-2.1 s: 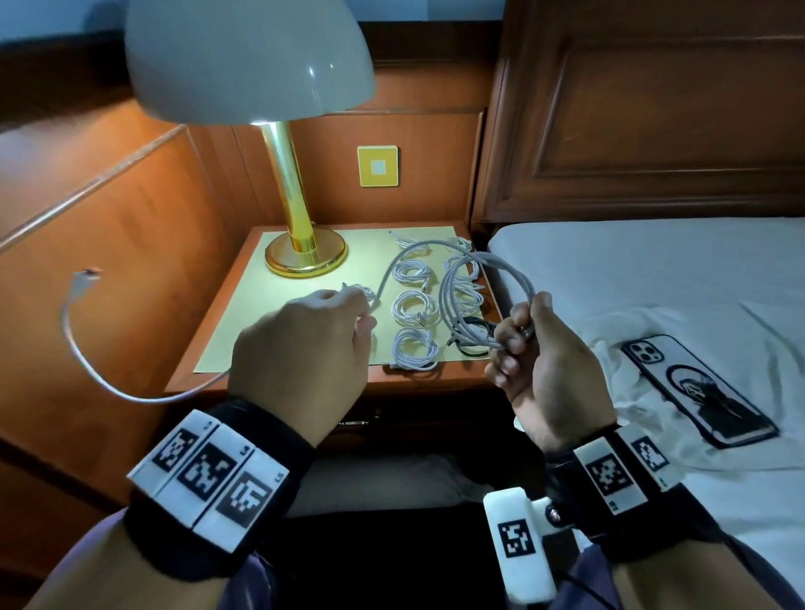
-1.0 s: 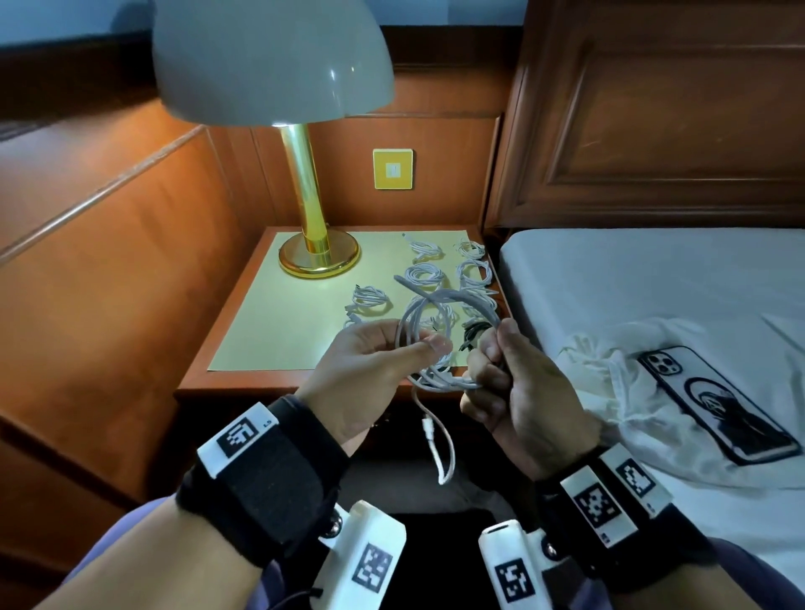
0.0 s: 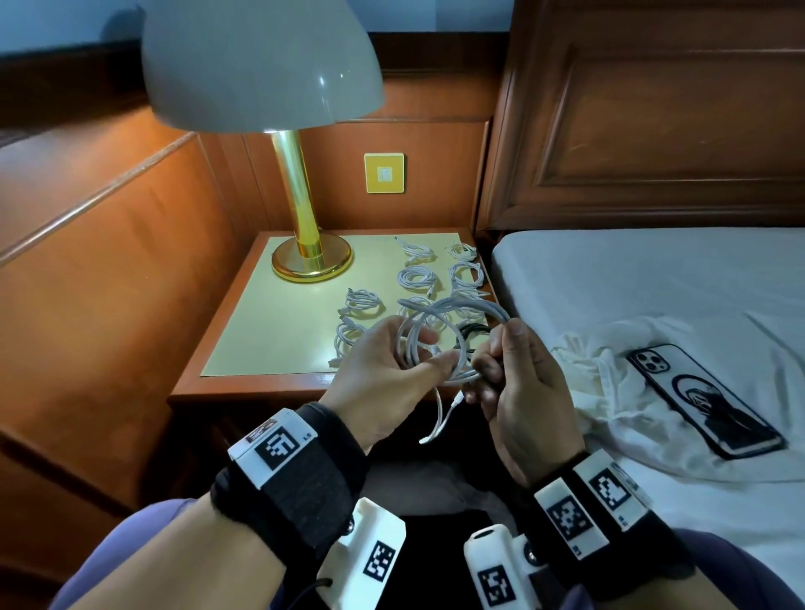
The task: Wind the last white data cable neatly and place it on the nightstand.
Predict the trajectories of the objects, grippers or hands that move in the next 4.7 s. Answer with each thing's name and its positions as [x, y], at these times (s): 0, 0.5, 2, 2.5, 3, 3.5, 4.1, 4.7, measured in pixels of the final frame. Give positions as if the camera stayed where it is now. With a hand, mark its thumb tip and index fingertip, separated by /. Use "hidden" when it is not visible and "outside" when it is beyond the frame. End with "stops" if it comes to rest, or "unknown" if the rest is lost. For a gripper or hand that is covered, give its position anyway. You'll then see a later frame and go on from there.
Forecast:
large white coiled data cable: [453, 340] [506, 313] [453, 329] [436, 334] [452, 328] [500, 307] [499, 309] [420, 383]
left hand: [462, 350]/[437, 337] [423, 409]/[429, 373] [431, 333]/[418, 319] [393, 342]/[422, 327] [431, 331]/[423, 302] [416, 355]/[406, 334] [428, 369]/[433, 369] [374, 319]/[378, 311]
right hand: [518, 321]/[498, 362] [587, 294]/[558, 329] [523, 315]/[506, 361] [488, 330]/[467, 345] [507, 317]/[508, 359] [550, 312]/[534, 336] [525, 315]/[501, 350] [459, 348]/[485, 381]

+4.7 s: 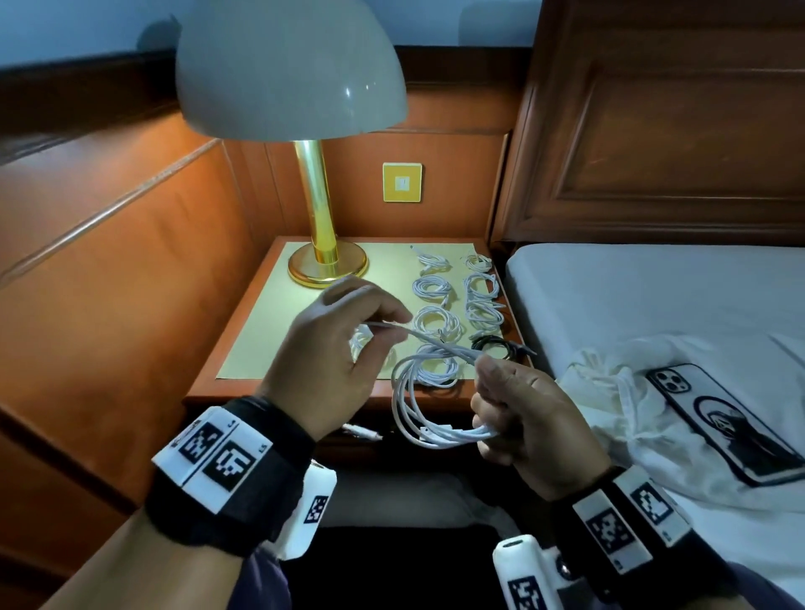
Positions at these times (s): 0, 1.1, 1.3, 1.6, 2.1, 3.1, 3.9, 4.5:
large white coiled data cable: [443, 396] [439, 386] [444, 378] [468, 359] [481, 359] [467, 366] [485, 334] [464, 350]
left hand: [398, 330]/[402, 322] [448, 373]/[443, 345] [446, 347]/[451, 333] [444, 372]/[444, 336] [472, 358]/[434, 310] [465, 391]/[459, 386] [434, 362]/[444, 361] [461, 358]/[463, 332]
right hand: [485, 363]/[508, 397] [485, 355]/[502, 400] [480, 352]/[493, 406] [501, 350]/[479, 378] [522, 339]/[522, 400] [488, 350]/[505, 388] [555, 326]/[543, 374] [519, 335]/[508, 385]

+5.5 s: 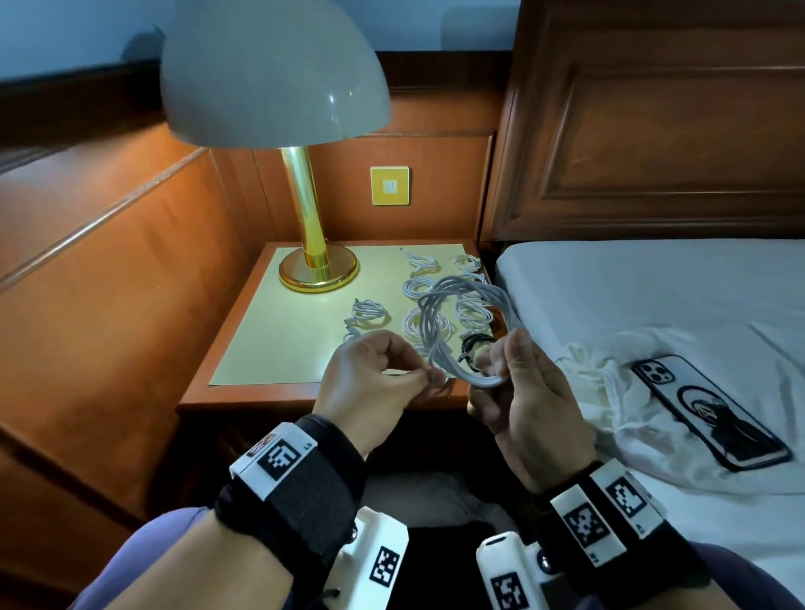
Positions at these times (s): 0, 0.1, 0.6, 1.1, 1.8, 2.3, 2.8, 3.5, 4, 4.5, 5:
large white coiled data cable: [467, 331] [462, 330] [449, 346] [449, 348] [452, 340] [457, 342] [466, 332] [463, 323] [464, 321] [472, 325] [455, 322]
left hand: [439, 375]/[423, 367] [444, 376]/[426, 354] [443, 372]/[443, 343] [464, 373]/[443, 354] [481, 416]/[438, 324] [455, 390]/[436, 330] [474, 384]/[450, 324] [460, 362]/[449, 337] [452, 350]/[446, 323] [467, 361]/[460, 316] [454, 355]/[440, 342]
right hand: [521, 331]/[501, 378] [514, 330]/[498, 377] [499, 336]/[494, 386] [478, 345]/[466, 369] [492, 339]/[478, 360] [486, 341]/[472, 369] [501, 335]/[487, 351] [497, 338]/[494, 339] [497, 339]/[486, 340] [491, 353]/[501, 352] [486, 366]/[485, 358]

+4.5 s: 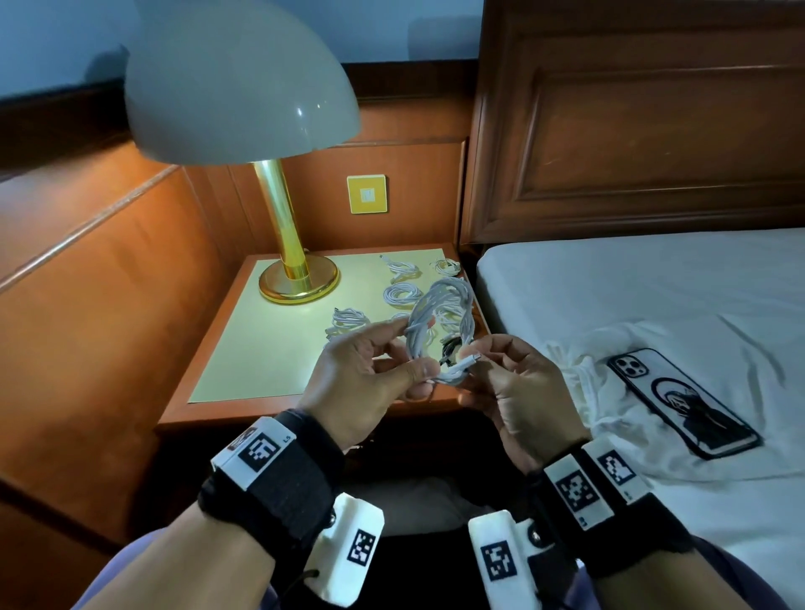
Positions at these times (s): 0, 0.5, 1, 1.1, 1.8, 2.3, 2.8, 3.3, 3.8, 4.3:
large white coiled data cable: [441, 330] [425, 328] [438, 343] [437, 341] [417, 308] [433, 312] [428, 319] [424, 325] [421, 326] [426, 358]
left hand: [436, 366]/[429, 322] [423, 361]/[412, 348] [422, 368]/[420, 341] [424, 369]/[420, 346] [410, 330]/[401, 329] [428, 333]/[416, 332] [418, 330]/[416, 325] [406, 346]/[405, 337] [401, 327]/[389, 338] [398, 324]/[392, 339]
right hand: [463, 356]/[471, 355] [458, 369]/[455, 361] [426, 391]/[427, 370] [429, 387]/[431, 371] [430, 358]/[447, 360] [463, 353]/[492, 349] [464, 349]/[475, 330] [448, 379]/[452, 355] [426, 378]/[449, 372] [454, 388]/[460, 371]

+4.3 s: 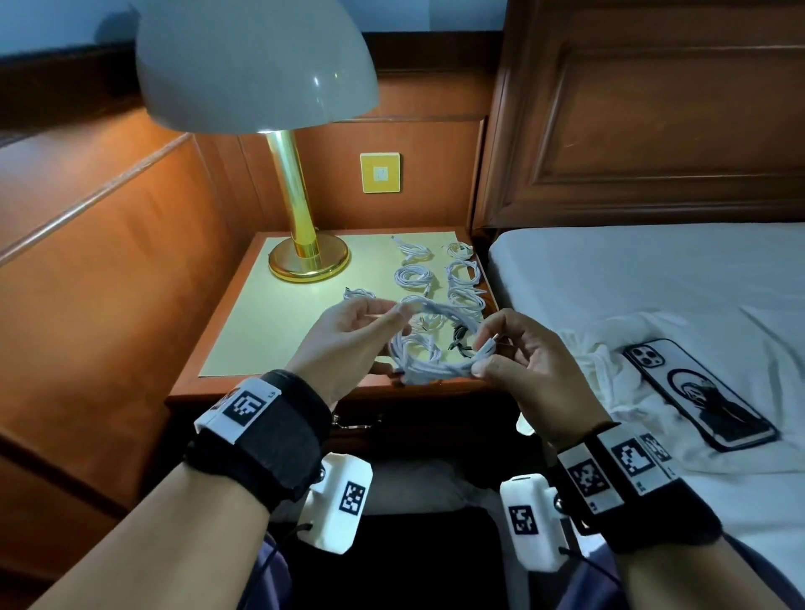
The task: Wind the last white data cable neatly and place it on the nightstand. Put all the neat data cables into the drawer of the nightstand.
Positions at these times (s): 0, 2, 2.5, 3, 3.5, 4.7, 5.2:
large white coiled data cable: [441, 340] [293, 348] stops
wooden nightstand drawer: [356, 416] [356, 416] [356, 416] [356, 416] [361, 417] [358, 433] [357, 436]
left hand: [417, 302]/[409, 318] [268, 349]/[255, 347] [335, 373]/[331, 374] [383, 432]/[372, 415] [388, 443]/[375, 438] [368, 420]/[360, 412] [346, 438]/[330, 422]
right hand: [473, 369]/[478, 352] [347, 389]/[344, 380] [406, 388]/[401, 385] [429, 388]/[432, 372] [431, 398]/[445, 365] [402, 434]/[415, 408] [382, 441]/[392, 410]

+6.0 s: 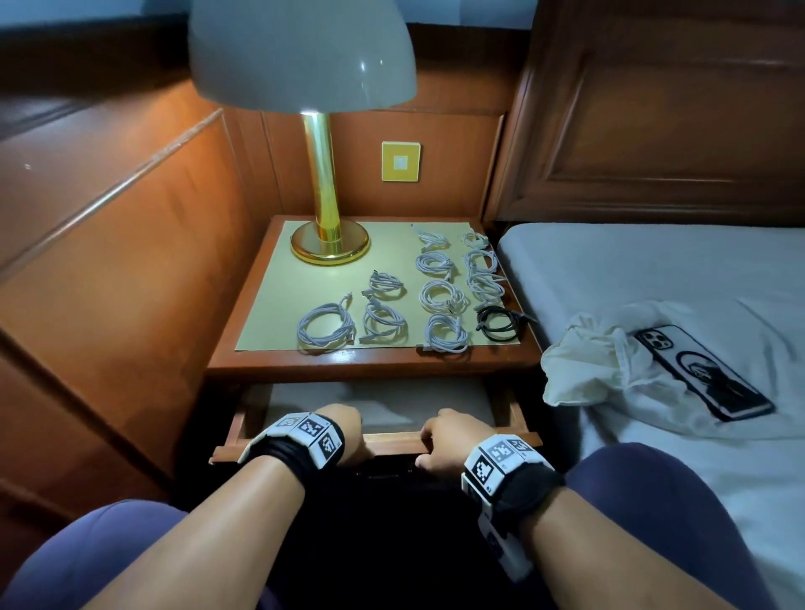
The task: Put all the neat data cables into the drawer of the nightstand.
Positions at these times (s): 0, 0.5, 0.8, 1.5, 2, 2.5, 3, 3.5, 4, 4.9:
large white coiled data cable: [326, 326] [326, 326] [326, 326] [330, 328] [328, 341] [286, 417] [305, 480] [308, 494] [298, 497] [298, 497]
white coiled data cable: [384, 322] [384, 322] [384, 322] [377, 320] [367, 336] [368, 382] [352, 462] [356, 478] [355, 486] [355, 486]
white coiled data cable: [445, 335] [445, 335] [445, 335] [445, 335] [445, 335] [445, 335] [445, 335] [445, 335] [445, 335] [417, 367]
black coiled data cable: [499, 323] [499, 323] [499, 323] [499, 323] [499, 323] [499, 323] [499, 323] [499, 323] [499, 323] [495, 354]
wooden nightstand drawer: [381, 445] [387, 493] [384, 513] stops
left hand: [371, 455]/[351, 448] [359, 537]/[348, 511] [361, 495]/[348, 482] [335, 351]/[323, 327] [325, 358]/[315, 352] [274, 451]/[256, 434] [280, 487]/[275, 459] [264, 505]/[267, 467] [376, 358]/[367, 360] [410, 363]/[398, 366]
right hand: [416, 460]/[427, 449] [439, 528]/[444, 516] [421, 484]/[427, 469] [375, 339]/[382, 312] [382, 350]/[380, 349] [378, 399]/[386, 398] [383, 461]/[370, 461] [385, 487]/[373, 475] [443, 354]/[451, 359] [507, 347]/[522, 347]

